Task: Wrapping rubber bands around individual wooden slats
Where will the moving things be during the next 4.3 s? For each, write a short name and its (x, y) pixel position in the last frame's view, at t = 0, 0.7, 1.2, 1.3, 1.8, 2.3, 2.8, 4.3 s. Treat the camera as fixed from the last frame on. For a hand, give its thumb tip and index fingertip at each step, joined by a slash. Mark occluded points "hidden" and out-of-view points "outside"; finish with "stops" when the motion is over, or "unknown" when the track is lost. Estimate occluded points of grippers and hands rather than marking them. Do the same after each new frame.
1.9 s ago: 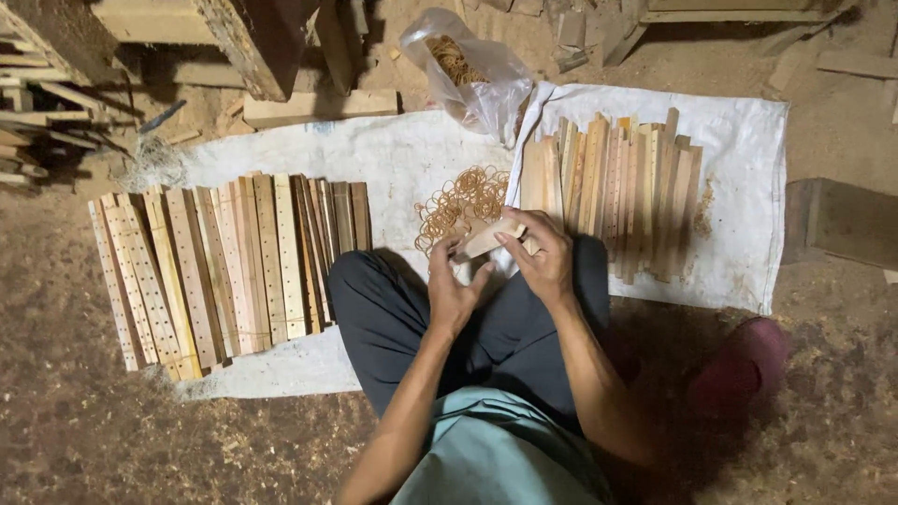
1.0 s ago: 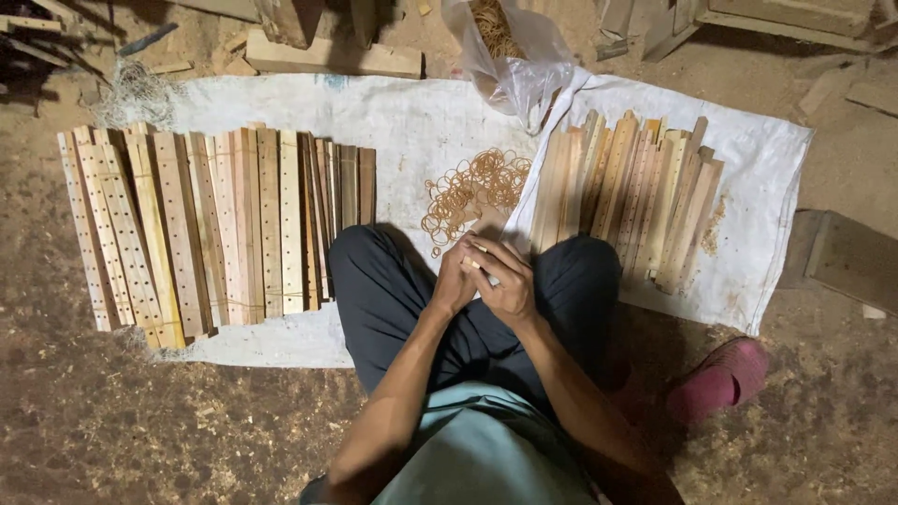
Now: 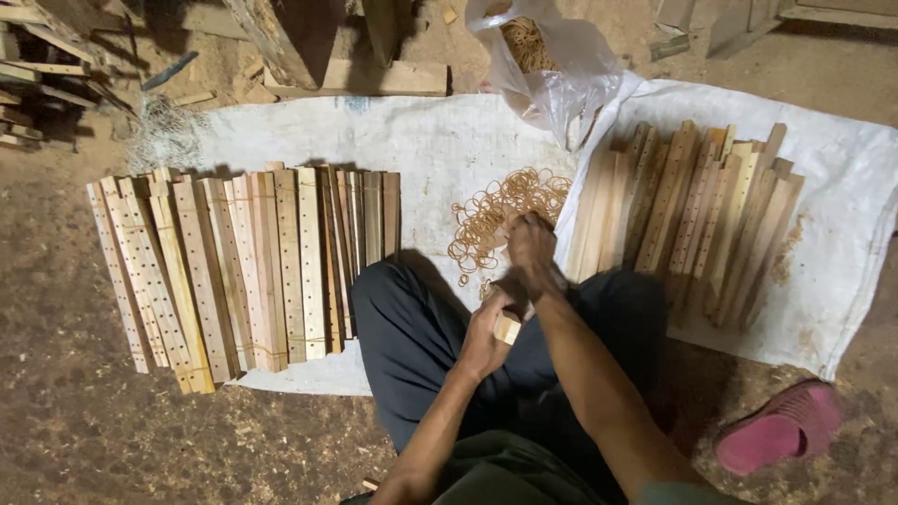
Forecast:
pale wooden slat bundle: (508, 320) (514, 306) (496, 318) (497, 320) (504, 318) (506, 313) (507, 310) (538, 313)
tan rubber band: hidden hidden hidden hidden hidden hidden (510, 234) (550, 359)
left hand: (519, 315)/(521, 313) (522, 314)/(523, 299) (524, 312)/(511, 308) (523, 313)/(513, 310) (527, 312)/(517, 308) (522, 309)/(520, 307) (526, 305)/(518, 302) (551, 325)/(544, 301)
right hand: (513, 231)/(516, 231) (541, 237)/(534, 233) (524, 249)/(523, 243) (513, 246)/(512, 241) (514, 240)/(516, 237) (511, 239)/(515, 230) (504, 235)/(512, 227) (556, 366)/(550, 348)

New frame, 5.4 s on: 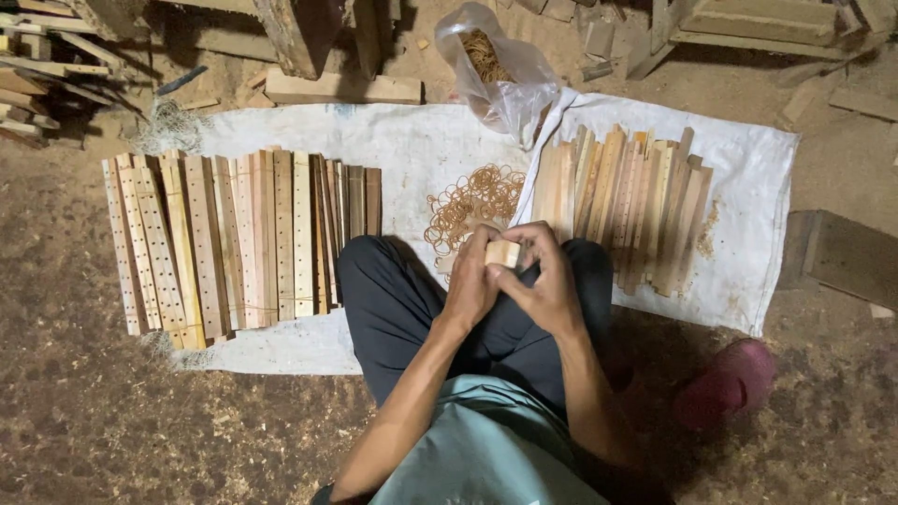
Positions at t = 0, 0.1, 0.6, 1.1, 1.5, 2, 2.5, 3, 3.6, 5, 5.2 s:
pale wooden slat bundle: (501, 255) (481, 249) (467, 246) (503, 251) (481, 258) (482, 265) (482, 253) (477, 251) (483, 250) (495, 259) (492, 255)
tan rubber band: (500, 265) (478, 258) (384, 239) hidden hidden hidden hidden hidden hidden hidden hidden
left hand: (508, 264)/(507, 243) (509, 251)/(496, 232) (393, 222)/(407, 226) (493, 279)/(483, 240) (481, 259)/(493, 247) (506, 261)/(491, 261) (504, 245)/(492, 246) (499, 245)/(488, 246) (503, 246)/(493, 245) (503, 272)/(500, 242) (508, 264)/(499, 249)
right hand: (490, 267)/(504, 233) (494, 269)/(515, 226) (539, 261)/(561, 231) (498, 255)/(514, 224) (462, 265)/(471, 235) (492, 233)/(492, 227) (476, 218)/(484, 211) (480, 212)/(483, 211) (478, 209)/(481, 209) (480, 288)/(483, 284) (486, 288)/(496, 289)

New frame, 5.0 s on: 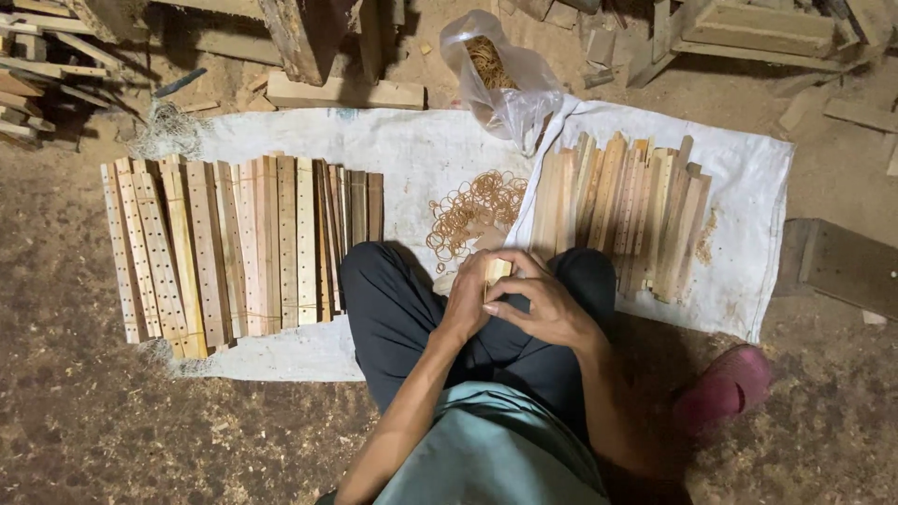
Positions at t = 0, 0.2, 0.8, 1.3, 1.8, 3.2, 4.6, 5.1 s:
pale wooden slat bundle: (497, 275) (494, 271) (475, 255) (505, 274) (464, 261) (326, 225) (202, 248) (202, 248)
tan rubber band: (490, 292) (493, 290) (502, 268) (505, 287) (429, 230) hidden hidden hidden
left hand: (504, 288)/(502, 258) (510, 280)/(501, 265) (516, 255)/(500, 246) (503, 286)/(510, 261) (437, 228)/(434, 201) (254, 300)/(254, 302) (239, 296)/(272, 282) (487, 235)/(492, 237)
right hand: (485, 307)/(487, 302) (489, 306)/(500, 307) (530, 274)/(530, 239) (489, 291)/(492, 260) (487, 305)/(491, 273) (301, 242)/(324, 201) (314, 253)/(309, 238) (560, 247)/(559, 233)

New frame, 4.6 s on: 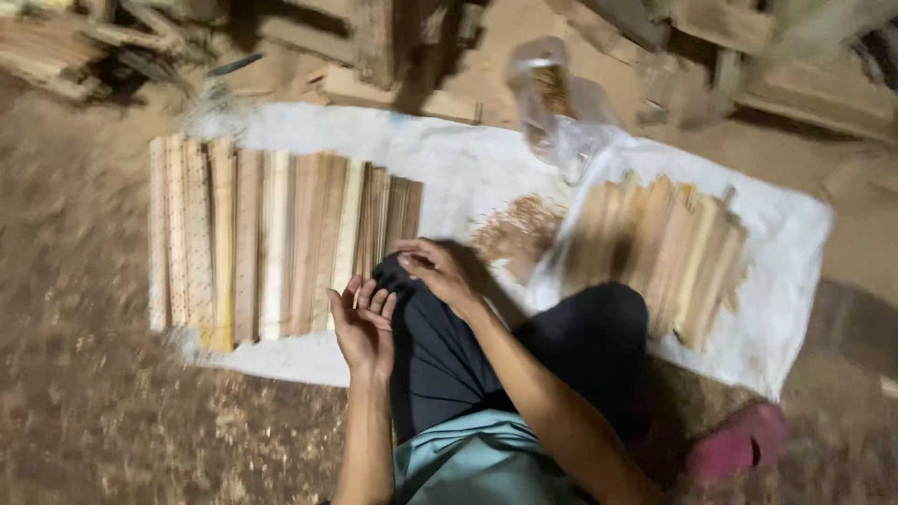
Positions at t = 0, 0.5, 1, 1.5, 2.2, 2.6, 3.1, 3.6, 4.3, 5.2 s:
orange-tinted drilled wooden slat: hidden hidden hidden (707, 259) (696, 257) (703, 262) (710, 263) (711, 265) (685, 263) (607, 236)
pinkish drilled wooden slat: hidden hidden hidden (839, 299) (839, 299) (839, 299) (839, 299) (839, 299) (826, 312) (721, 268)
left hand: (325, 292)/(356, 282) (576, 268)/(579, 270) (712, 327)/(696, 320) (722, 324)/(699, 314) (699, 312)/(682, 316) (709, 312)/(695, 321) (713, 313)/(696, 321) (712, 315)/(694, 322) (692, 309)/(666, 305) (618, 313)/(620, 299)
right hand: (400, 260)/(395, 243) (644, 289)/(643, 275) (704, 329)/(710, 323) (688, 337)/(700, 333) (688, 342)/(701, 343) (714, 338)/(728, 334) (681, 339)/(695, 328) (647, 338)/(673, 327) (715, 347)/(715, 336) (627, 337)/(637, 308)

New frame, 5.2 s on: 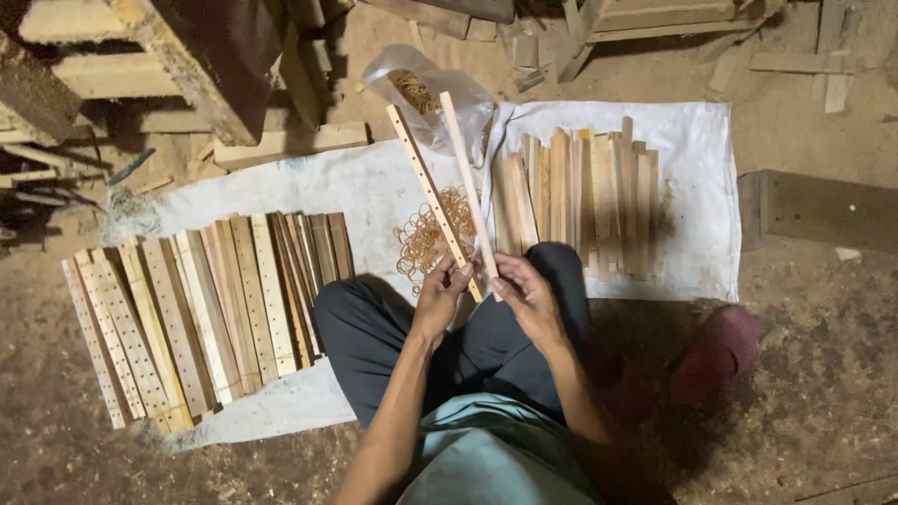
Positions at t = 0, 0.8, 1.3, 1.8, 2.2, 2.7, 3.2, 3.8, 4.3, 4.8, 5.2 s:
orange-tinted drilled wooden slat: (435, 202) (439, 246) (477, 262) (491, 269) (468, 285) (474, 279) (473, 269) (479, 281) (470, 289) (452, 294) (440, 307)
pinkish drilled wooden slat: (471, 196) (419, 339) (480, 324) (500, 317) (486, 320) (486, 294) (478, 293) (469, 295) (454, 301) (427, 296) (405, 293)
left hand: (470, 265)/(473, 252) (459, 323)/(467, 301) (473, 327)/(486, 310) (492, 341)/(497, 330) (482, 326)/(489, 328) (483, 325)/(488, 320) (489, 332)/(491, 319) (480, 341)/(477, 325) (469, 338)/(464, 328) (464, 312)/(465, 285) (456, 303)/(463, 290)
right hand: (491, 282)/(493, 254) (481, 288)/(467, 273) (511, 250)/(494, 244) (504, 238)/(511, 219) (492, 274)/(501, 258) (492, 273)/(513, 253) (481, 260)/(488, 243) (466, 267)/(489, 249) (463, 294)/(484, 240) (443, 313)/(446, 277) (421, 308)/(416, 288)

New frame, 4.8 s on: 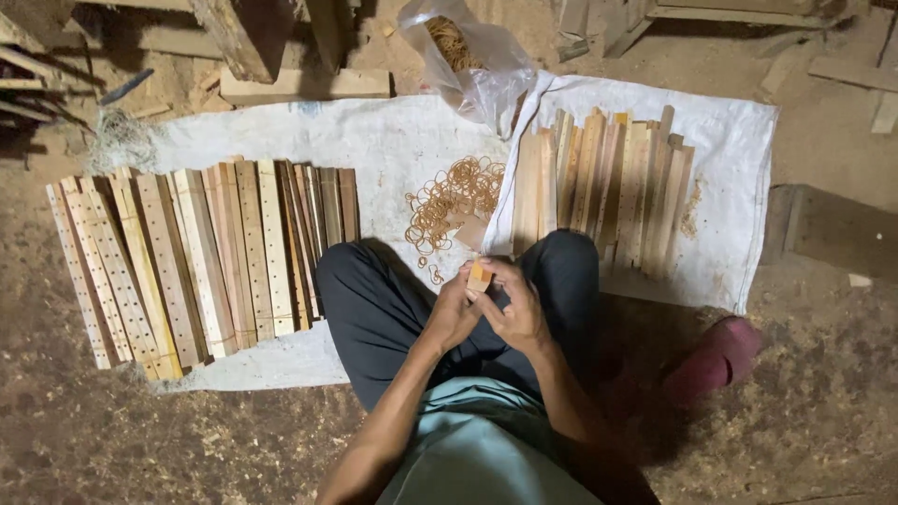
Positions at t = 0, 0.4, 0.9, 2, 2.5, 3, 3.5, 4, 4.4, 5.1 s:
orange-tinted drilled wooden slat: (477, 276) (459, 290) (456, 275) (471, 249) (452, 278) (471, 274) (467, 253) (491, 261) (495, 263) (488, 290)
pinkish drilled wooden slat: (476, 283) (457, 294) (452, 277) (465, 253) (449, 282) (467, 277) (461, 256) (485, 263) (488, 266) (488, 295)
tan rubber band: hidden hidden hidden (473, 226) (480, 274) (483, 292) (492, 263) (517, 270) (518, 287) (521, 293)
left hand: (482, 296)/(487, 268) (469, 283)/(477, 271) (468, 274)/(470, 264) (478, 262)/(477, 235) (482, 273)/(483, 264) (487, 278)/(484, 264) (492, 274)/(491, 257) (505, 283)/(500, 246) (509, 274)/(500, 251) (508, 301)/(515, 269)
right hand: (465, 295)/(476, 259) (442, 287)/(441, 266) (468, 220)/(467, 217) (478, 233)/(473, 235) (485, 286)/(490, 287) (489, 307)/(505, 309) (557, 266)/(545, 268) (552, 272)/(555, 242) (493, 296)/(515, 248) (501, 303)/(499, 266)

